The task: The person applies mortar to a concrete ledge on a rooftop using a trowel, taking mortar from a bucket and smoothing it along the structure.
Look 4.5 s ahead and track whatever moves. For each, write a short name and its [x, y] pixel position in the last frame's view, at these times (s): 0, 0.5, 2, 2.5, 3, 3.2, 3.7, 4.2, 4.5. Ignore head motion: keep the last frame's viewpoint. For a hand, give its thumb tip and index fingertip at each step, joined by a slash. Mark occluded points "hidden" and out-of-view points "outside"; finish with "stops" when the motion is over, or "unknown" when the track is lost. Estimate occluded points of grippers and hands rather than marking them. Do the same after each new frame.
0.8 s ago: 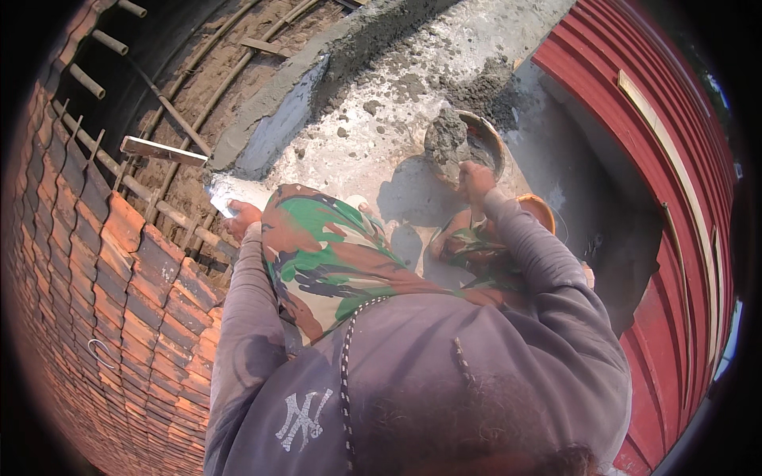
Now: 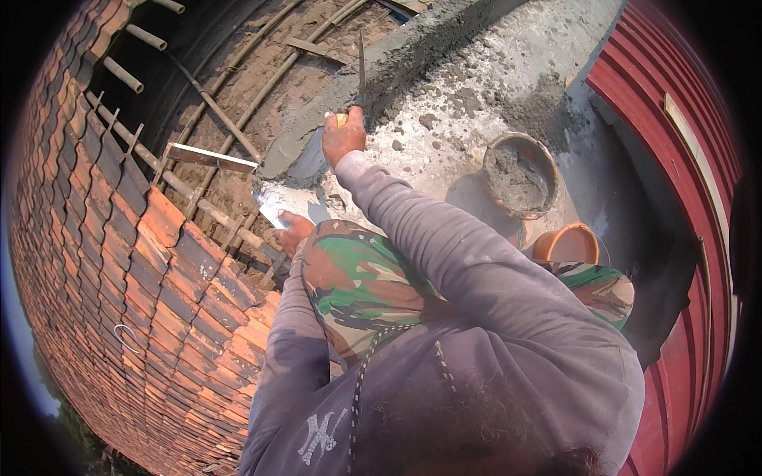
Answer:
metal trowel with wooden handle: [361, 81] [406, 135] [360, 73] [429, 48] [416, 63] [428, 46] [327, 148] [555, 163] [526, 174]
right hand: [340, 116]/[353, 112] [388, 147]/[388, 149] [348, 109]/[358, 113] [433, 56]/[439, 69] [422, 70]/[432, 79] [436, 54]/[447, 68] [345, 151]/[365, 161] [568, 189]/[574, 183] [522, 197]/[525, 194]

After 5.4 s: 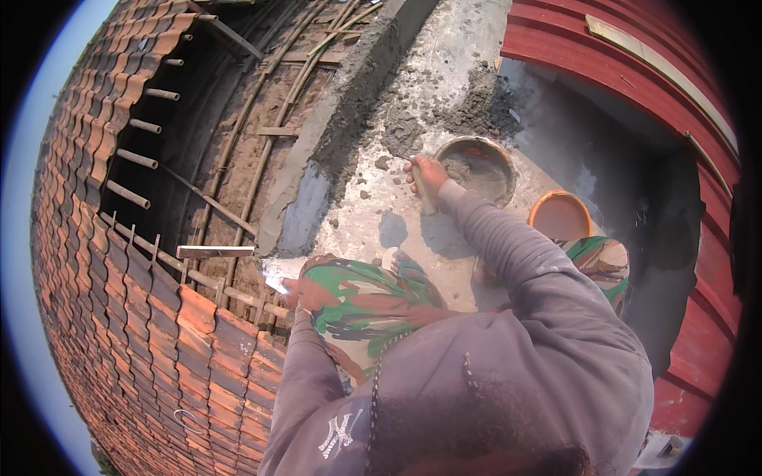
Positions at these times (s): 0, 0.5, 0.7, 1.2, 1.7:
metal trowel with wooden handle: [406, 145] [500, 56] [505, 60] [398, 153] [475, 187]
right hand: [412, 159]/[407, 171] [481, 66]/[478, 70] [471, 68]/[481, 72] [420, 178]/[423, 172] [481, 201]/[488, 206]

